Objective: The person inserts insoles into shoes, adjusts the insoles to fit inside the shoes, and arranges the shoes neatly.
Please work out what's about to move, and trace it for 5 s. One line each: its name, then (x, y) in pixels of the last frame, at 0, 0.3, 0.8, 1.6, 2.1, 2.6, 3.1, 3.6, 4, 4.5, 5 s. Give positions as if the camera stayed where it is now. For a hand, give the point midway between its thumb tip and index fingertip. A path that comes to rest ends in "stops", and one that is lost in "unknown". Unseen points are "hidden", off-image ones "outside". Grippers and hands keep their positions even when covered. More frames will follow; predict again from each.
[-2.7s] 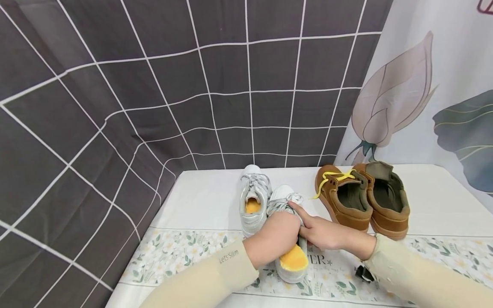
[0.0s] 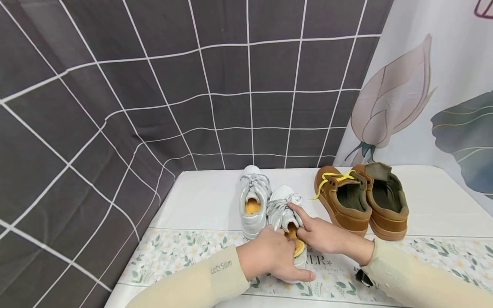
white sneaker: (287, 231) (288, 231) (287, 230) (287, 229) (287, 229) (287, 230) (287, 230) (287, 230) (287, 232) (287, 233) (289, 215)
yellow insole: (297, 242) (296, 243) (296, 240) (294, 234) (296, 240) (289, 235) (292, 233) (289, 247) (288, 244) (289, 243) (291, 231)
left hand: (304, 261) (303, 260) (302, 260) (305, 257) (305, 268) (302, 267) (305, 261) (300, 258) (276, 235) (276, 235) (280, 220)
right hand: (296, 215) (296, 215) (296, 215) (296, 214) (296, 215) (296, 215) (296, 215) (296, 216) (298, 220) (302, 219) (304, 202)

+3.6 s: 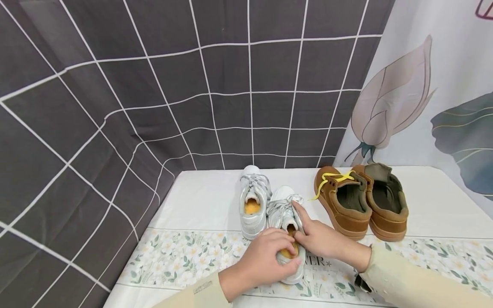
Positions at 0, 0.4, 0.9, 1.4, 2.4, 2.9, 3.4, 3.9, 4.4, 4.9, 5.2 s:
white sneaker: (287, 231) (286, 233) (287, 233) (289, 215) (223, 172) (220, 186) (221, 198) (224, 204) (227, 205) (227, 204) (227, 201)
yellow insole: (289, 247) (288, 245) (289, 244) (291, 231) (221, 185) (216, 196) (217, 206) (222, 210) (225, 209) stops
left hand: (300, 259) (275, 235) (275, 235) (280, 221) (216, 181) (210, 187) (213, 196) (218, 202) (219, 199) (231, 201) (240, 206)
right hand: (296, 216) (298, 221) (302, 219) (305, 203) (236, 161) (227, 173) (228, 186) (232, 196) (248, 198) (286, 207) (308, 203)

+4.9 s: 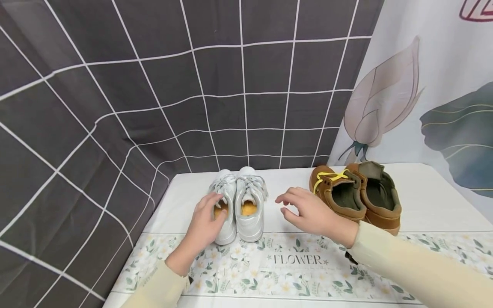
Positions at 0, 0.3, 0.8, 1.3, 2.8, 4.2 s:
white sneaker: (223, 206) (224, 203) (224, 203) (223, 203) (239, 200) (239, 199)
yellow insole: (220, 210) (224, 210) (224, 210) (223, 207) (242, 204) (240, 202)
white sneaker: (250, 204) (250, 204) (250, 204) (251, 204) (266, 202) (266, 202)
brown shoe with yellow laces: (338, 194) (338, 194) (338, 194) (338, 201) (299, 202) (299, 200)
brown shoe without laces: (377, 196) (377, 196) (377, 196) (376, 193) (331, 196) (331, 194)
left hand: (227, 203) (236, 208) (245, 216) (251, 221) (265, 224) (267, 223)
right hand: (283, 208) (304, 203) (352, 206) (355, 217) (307, 225) (312, 218)

